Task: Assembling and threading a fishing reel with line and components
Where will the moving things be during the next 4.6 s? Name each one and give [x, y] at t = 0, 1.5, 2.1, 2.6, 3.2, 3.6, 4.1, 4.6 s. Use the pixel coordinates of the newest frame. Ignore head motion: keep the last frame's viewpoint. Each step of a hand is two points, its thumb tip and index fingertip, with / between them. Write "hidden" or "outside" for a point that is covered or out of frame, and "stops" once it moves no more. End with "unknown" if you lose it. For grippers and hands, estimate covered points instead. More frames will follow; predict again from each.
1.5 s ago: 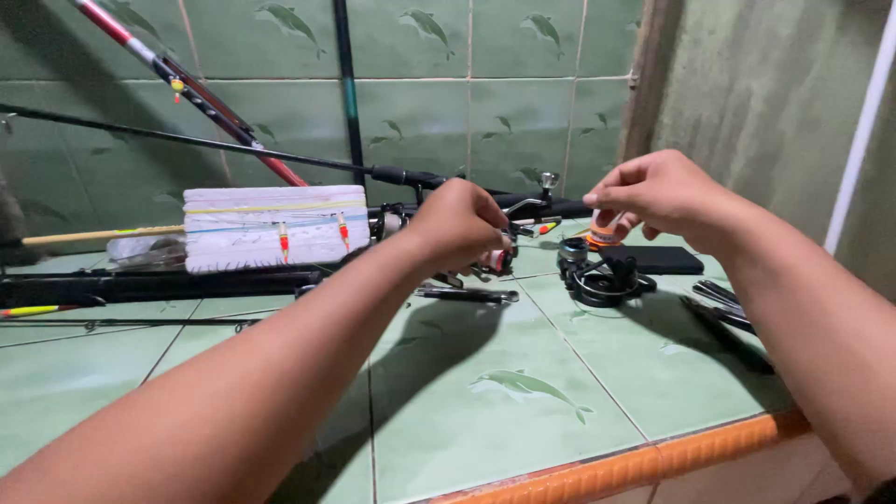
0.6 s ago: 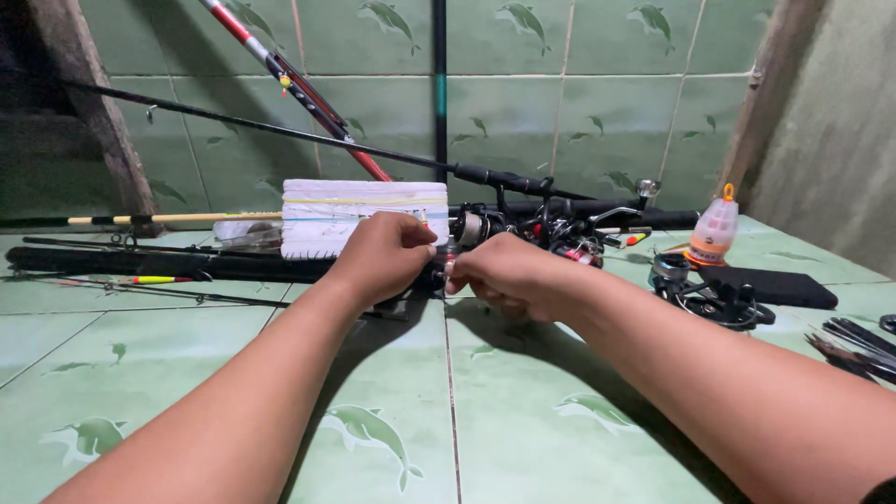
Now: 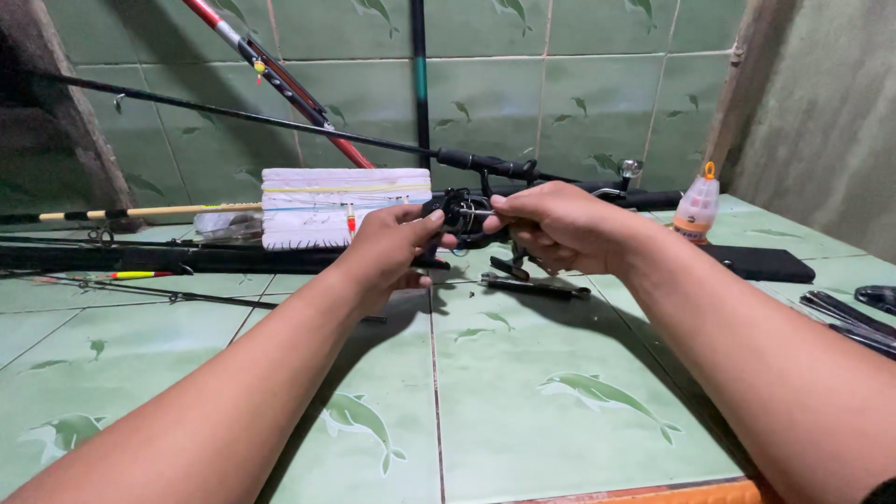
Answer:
black fishing reel body: [437, 224] [411, 224] stops
black-handled screwdriver: [529, 287] [481, 225] [480, 224] [482, 227] [479, 231] stops
left hand: [442, 212]/[433, 217] [413, 188]/[415, 211] [415, 189]/[415, 210] [420, 186]/[420, 205] [429, 186]/[431, 208] [430, 183]/[431, 206] [428, 182]/[428, 208] [426, 189]/[429, 211]
right hand: [500, 207]/[497, 230] [484, 217]/[476, 220] [480, 218]/[473, 219] [478, 220]/[487, 235] [476, 218]/[474, 232] [472, 220]/[472, 234] [481, 216]/[465, 242] [472, 221]/[480, 239]

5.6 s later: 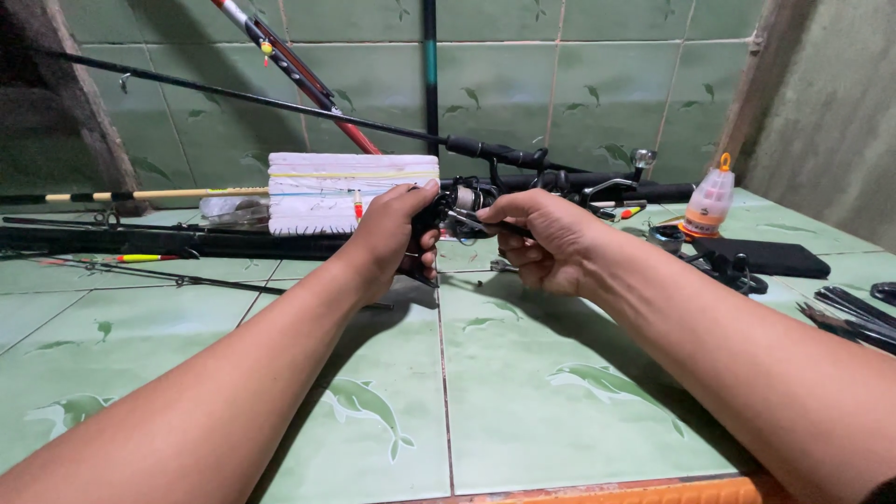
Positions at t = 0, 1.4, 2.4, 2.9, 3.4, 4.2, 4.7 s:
black-handled screwdriver: [498, 227] [494, 230] [485, 232] [493, 236] [497, 239] [504, 276] hidden
left hand: [438, 181]/[442, 201] [441, 189]/[440, 210] [439, 189]/[436, 210] [440, 189]/[440, 208] [436, 192]/[439, 212] [419, 192]/[430, 217] [415, 188]/[444, 217]
right hand: [490, 215]/[491, 230] [486, 220]/[487, 239] [487, 228]/[497, 235] [488, 232]/[495, 236] [492, 235]/[504, 238] [503, 287]/[495, 272] [485, 293]/[475, 285]

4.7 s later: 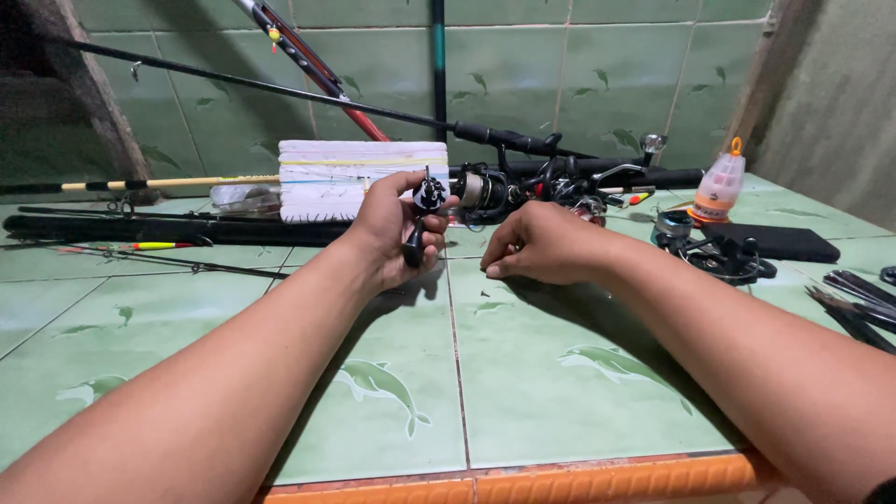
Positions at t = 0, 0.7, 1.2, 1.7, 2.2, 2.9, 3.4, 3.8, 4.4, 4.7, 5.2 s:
black fishing reel body: [426, 204] [454, 230] [456, 254] [455, 255] [455, 253] [463, 261] stops
left hand: [423, 170]/[453, 199] [462, 211]/[454, 224] [466, 236]/[464, 233] [467, 237]/[463, 231] [460, 233]/[460, 227] [461, 233]/[469, 220] [466, 236]/[471, 222] [466, 233]/[471, 220] [576, 197]/[580, 191] [712, 207]/[713, 209] [748, 259]/[748, 269]
right hand: [495, 277]/[484, 269] [517, 272]/[502, 266] [526, 272]/[517, 262] [529, 273]/[518, 268] [516, 261]/[508, 263] [494, 258]/[490, 255] [487, 247]/[483, 236] [486, 243]/[484, 241] [595, 196]/[588, 181] [751, 213]/[740, 203] [782, 286]/[766, 265]

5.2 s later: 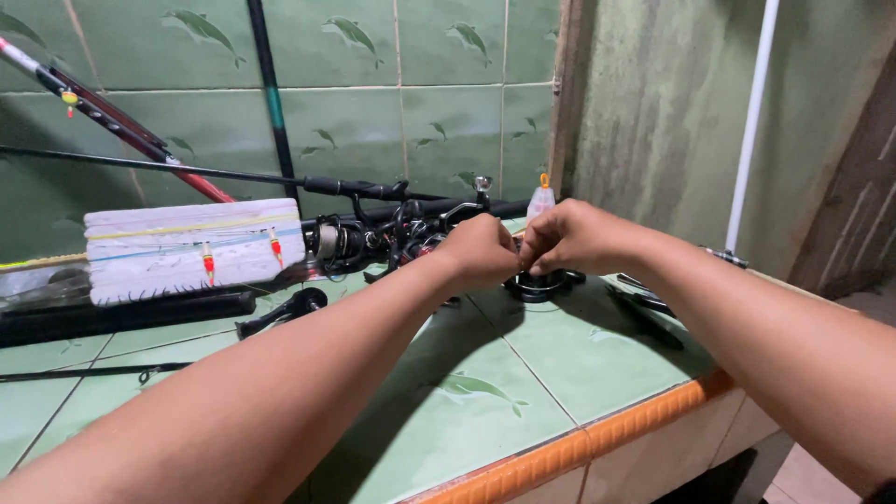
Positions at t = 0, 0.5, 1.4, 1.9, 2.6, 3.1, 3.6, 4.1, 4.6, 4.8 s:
black fishing reel body: [291, 307] [291, 307] [291, 307] [291, 307] [291, 307] [291, 307] [291, 307] [291, 307] [289, 289] [295, 265]
tiny dark screw: hidden hidden [306, 341] [329, 257] [457, 215] [517, 265] hidden hidden hidden hidden
left hand: [511, 263]/[515, 270] [441, 232]/[446, 237] [286, 289]/[300, 283] [309, 259]/[318, 257] [448, 213]/[446, 222] [504, 262]/[505, 262] [381, 237]/[385, 234] [265, 315]/[287, 284] [290, 310]/[292, 281] [299, 284]/[294, 261]
right hand: [536, 278]/[524, 265] [478, 236]/[467, 221] [305, 340]/[313, 339] [325, 270]/[323, 252] [467, 223]/[464, 221] [530, 277]/[536, 279] [427, 248]/[426, 250] [340, 320]/[341, 318] [335, 307]/[326, 292] [323, 277]/[315, 263]

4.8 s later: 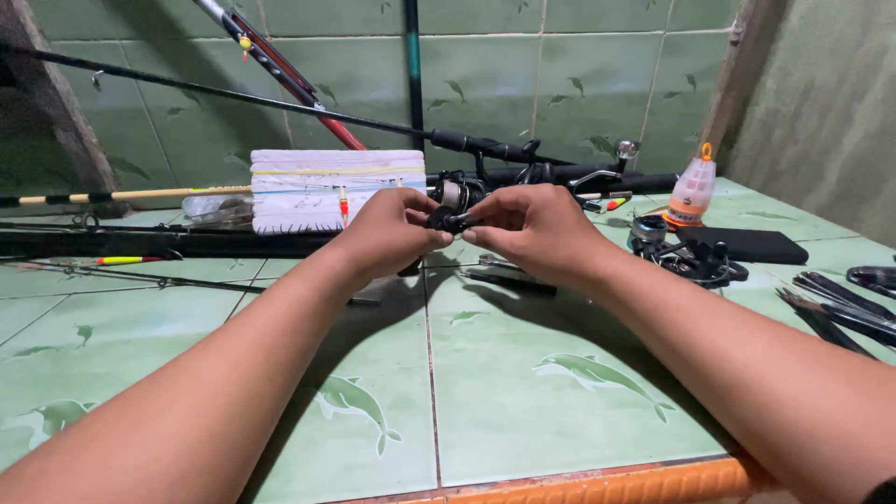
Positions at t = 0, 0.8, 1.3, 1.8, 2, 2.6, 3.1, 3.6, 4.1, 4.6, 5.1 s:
black fishing reel body: [444, 221] [452, 240] [448, 243] [445, 241] [446, 242] [446, 241] [453, 239] [454, 240] stops
left hand: [447, 241]/[443, 217] [459, 235]/[457, 239] [461, 234]/[460, 242] [461, 232]/[463, 239] [465, 235]/[465, 242] [462, 233]/[464, 239] [463, 236]/[465, 239] [462, 237]/[459, 232] stops
right hand: [476, 239]/[469, 222] [495, 233]/[485, 217] [488, 233]/[482, 227] [488, 231]/[475, 211] [486, 232]/[473, 216] [485, 231]/[472, 216] [494, 227]/[485, 229] [488, 220]/[485, 229] [480, 223]/[478, 213] [486, 218]/[489, 213] [496, 232]/[490, 227]

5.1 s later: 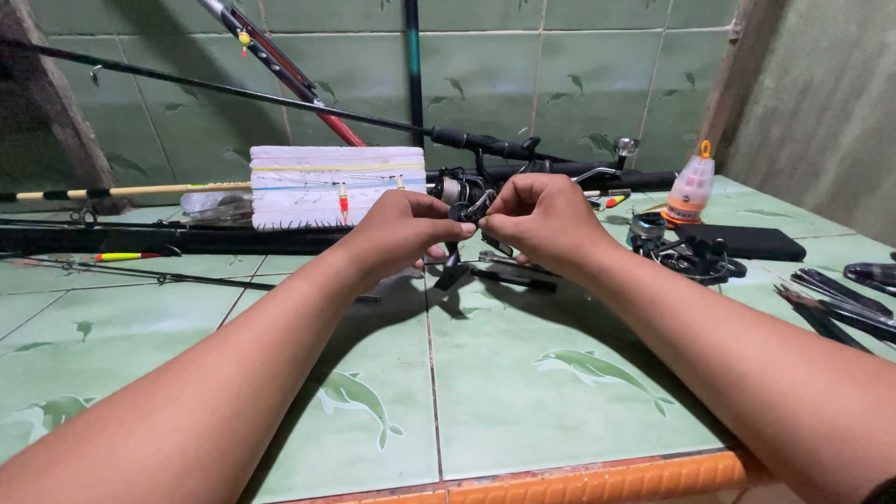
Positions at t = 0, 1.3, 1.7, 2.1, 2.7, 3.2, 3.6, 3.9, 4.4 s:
black fishing reel body: [458, 231] [451, 257] [451, 257] [451, 257] [451, 257] [457, 247] [457, 236] [438, 222] [451, 211]
black-handled screwdriver: [514, 280] [514, 280] [514, 280] [514, 280] [514, 280] [514, 280] [514, 280] [519, 271] [498, 205]
left hand: [462, 232]/[455, 226] [515, 199]/[521, 192] [686, 208]/[697, 199] [708, 260]/[715, 255] [569, 177]/[578, 173] [448, 246]/[467, 218] [461, 247]/[469, 224] [452, 206]/[451, 197] [463, 204]/[455, 217]
right hand: [494, 225]/[488, 220] [545, 210]/[538, 196] [731, 216]/[724, 202] [741, 273]/[736, 267] [661, 168]/[652, 157] [497, 234]/[487, 230] [501, 240]/[491, 233] [512, 249]/[504, 242] [514, 198]/[503, 196]

